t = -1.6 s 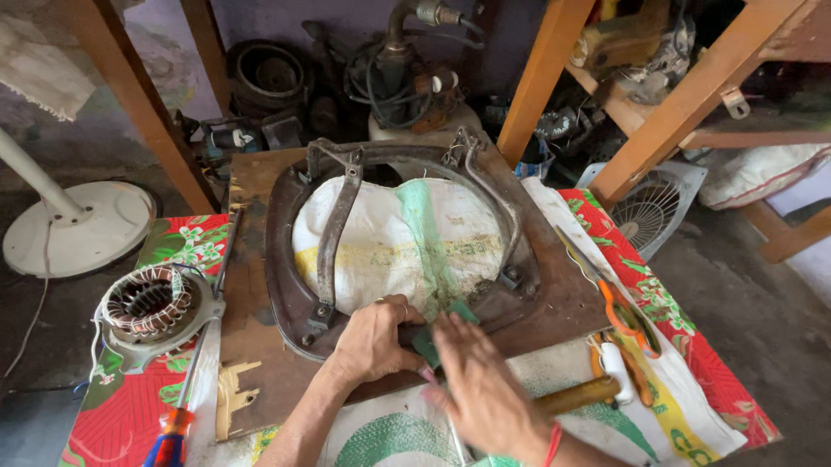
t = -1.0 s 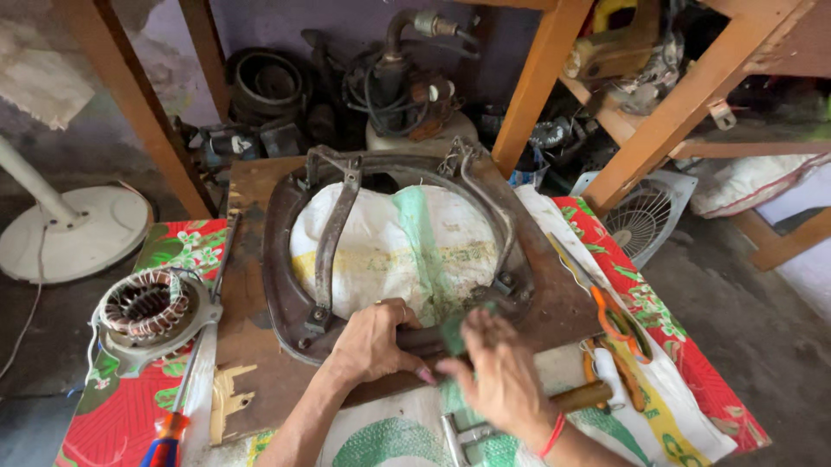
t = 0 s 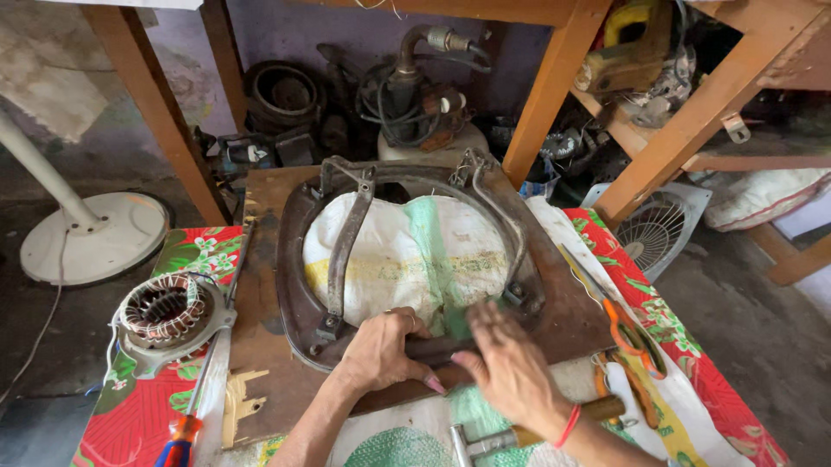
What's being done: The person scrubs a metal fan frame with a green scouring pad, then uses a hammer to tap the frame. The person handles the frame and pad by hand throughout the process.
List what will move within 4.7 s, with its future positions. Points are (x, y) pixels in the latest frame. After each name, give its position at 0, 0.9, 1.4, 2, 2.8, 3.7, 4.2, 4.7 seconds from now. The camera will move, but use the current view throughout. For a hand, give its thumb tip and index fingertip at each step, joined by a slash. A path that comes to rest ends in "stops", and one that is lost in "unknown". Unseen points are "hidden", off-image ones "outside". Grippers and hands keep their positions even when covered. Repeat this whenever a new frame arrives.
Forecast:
metal fan frame on wooden panel: (405, 270) (405, 270) (405, 270) (405, 270) (418, 267) stops
green scouring pad: (462, 322) (478, 220) (443, 283) (456, 285) stops
left hand: (434, 389)/(422, 342) (451, 357)/(427, 338) (446, 355)/(425, 341) (402, 300)/(373, 264) (358, 271)/(339, 249) (378, 233)/(357, 210) (399, 254)/(385, 236) (408, 264)/(397, 240)
right hand: (458, 351)/(469, 317) (486, 225)/(485, 219) (439, 275)/(436, 255) (492, 212)/(530, 178) (491, 215)/(503, 202) (487, 213)/(495, 200) (480, 224)/(487, 209) (469, 254)/(473, 234)

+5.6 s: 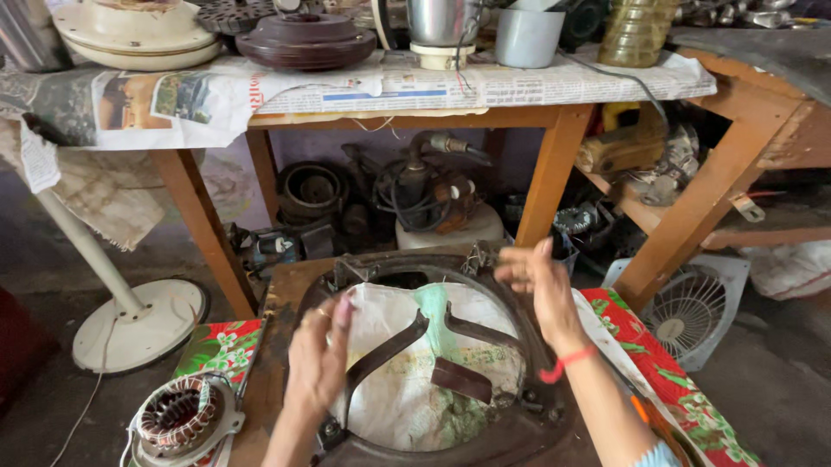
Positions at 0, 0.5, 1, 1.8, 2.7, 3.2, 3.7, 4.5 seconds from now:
left hand: (344, 304)/(342, 295) (355, 275)/(381, 270) (356, 275)/(364, 242) (371, 270)/(370, 249) (460, 463)/(461, 422) (469, 452)/(445, 437) (459, 452)/(450, 438) (464, 453)/(447, 426)
right hand: (549, 246)/(504, 256) (525, 225)/(481, 250) (512, 243)/(489, 239) (491, 246)/(468, 249) (532, 356)/(516, 327) (466, 410)/(460, 393) (457, 420)/(457, 391) (450, 413)/(462, 410)

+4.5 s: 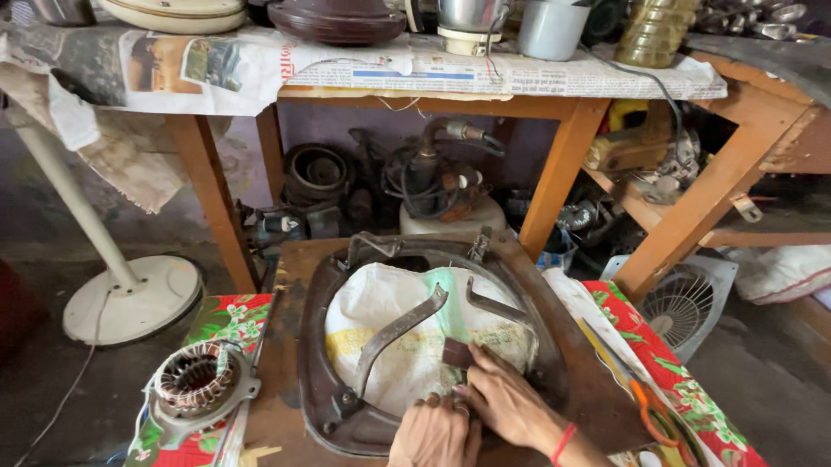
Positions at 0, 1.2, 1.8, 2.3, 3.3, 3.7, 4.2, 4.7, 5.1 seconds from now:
green scouring pad: (458, 354) (419, 322) (423, 309) (428, 300) (400, 323) (389, 327) (416, 307) (470, 323) (421, 305)
left hand: (475, 426)/(458, 401) (486, 446)/(479, 400) (486, 444)/(474, 407) (490, 443)/(479, 404) (485, 440)/(479, 407) (488, 435)/(469, 411) (492, 438)/(461, 423) (493, 438)/(459, 430) (490, 439)/(461, 422)
right hand: (461, 389)/(472, 386) (410, 347)/(413, 306) (424, 345)/(416, 302) (433, 344)/(414, 306) (427, 342)/(422, 303) (424, 351)/(412, 303) (448, 327)/(428, 293) (484, 347)/(483, 328) (438, 336)/(415, 304)

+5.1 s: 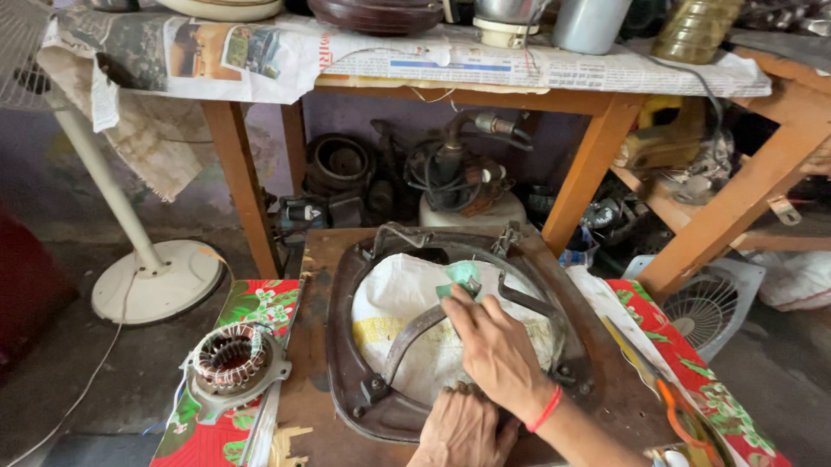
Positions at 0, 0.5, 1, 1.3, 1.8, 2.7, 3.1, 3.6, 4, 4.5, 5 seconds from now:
green scouring pad: (453, 293) (390, 337) (386, 361) (387, 367) (388, 378) (534, 264) (539, 310) (528, 338) stops
hammer with wooden handle: hidden hidden hidden hidden hidden outside outside outside outside (549, 369) (530, 301)
left hand: (515, 429)/(485, 411) (497, 409)/(495, 378) (470, 378)/(455, 360) (505, 424)/(501, 395) (472, 392)/(439, 381) (483, 320)/(456, 298) (447, 331)/(443, 325) (429, 323)/(441, 319) (427, 319)/(448, 321) (427, 320)/(450, 321) (433, 318)/(458, 326)
right hand: (471, 324)/(450, 291) (412, 405)/(399, 334) (407, 401)/(397, 368) (443, 344)/(418, 317) (417, 412)/(385, 371) (544, 269)/(526, 256) (554, 323)/(516, 305) outside/(569, 466) outside (552, 384)/(544, 349) (536, 338)/(531, 289)

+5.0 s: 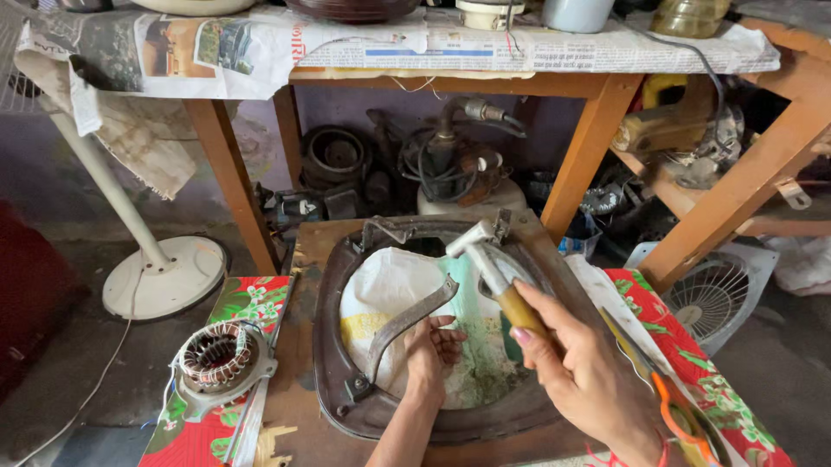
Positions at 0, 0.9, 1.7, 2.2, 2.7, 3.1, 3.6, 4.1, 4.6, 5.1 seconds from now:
hammer with wooden handle: (514, 301) (519, 309) (569, 297) (517, 372) (491, 380) (496, 379) (497, 376) (492, 391) (553, 435) (616, 387)
left hand: (424, 316)/(451, 324) (422, 316)/(450, 325) (422, 317)/(451, 325) (397, 317)/(429, 307) (375, 319)/(422, 292) (423, 312)/(434, 304) (476, 401)/(470, 377) (411, 365)/(365, 325) (393, 355)/(377, 348) (391, 356)/(374, 346)
right hand: (519, 339)/(515, 289) (527, 336)/(513, 281) (571, 331)/(567, 281) (524, 390)/(510, 342) (481, 388)/(472, 356) (489, 382)/(477, 351) (491, 400)/(485, 346) (501, 418)/(476, 354) (598, 459)/(522, 406) (629, 407)/(600, 368)

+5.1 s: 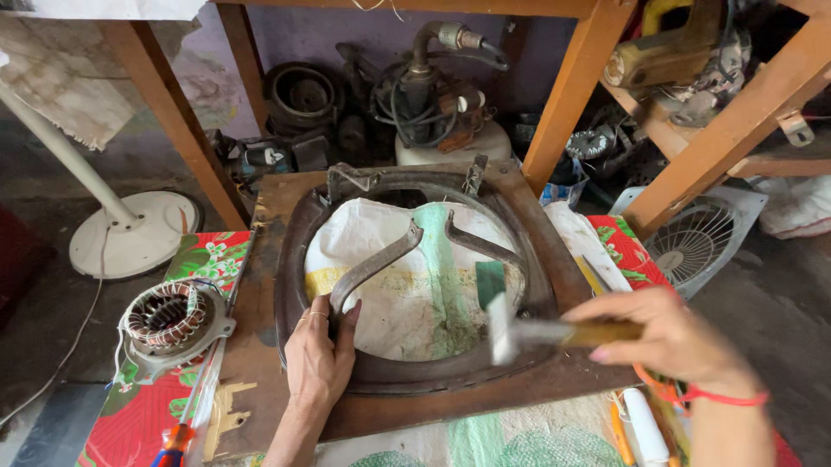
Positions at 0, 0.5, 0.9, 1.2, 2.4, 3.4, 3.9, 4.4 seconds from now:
metal fan frame on wooden panel: (415, 283) (418, 286) (416, 287) (417, 282) (414, 217) (417, 249) stops
hammer with wooden handle: (587, 335) (615, 301) (639, 304) stops
left hand: (352, 310)/(335, 301) (358, 310)/(335, 305) (363, 298)/(340, 323) (355, 291)/(343, 308) (362, 222)/(356, 229) (361, 246)/(348, 263) (362, 251)/(347, 251) (368, 245)/(352, 250)
right hand: (599, 354)/(572, 316) (601, 282)/(614, 270) (548, 258)/(513, 291) (546, 240)/(526, 286) (537, 175)/(527, 219) (528, 197)/(511, 232) (525, 205)/(492, 242) (498, 216)/(486, 240)

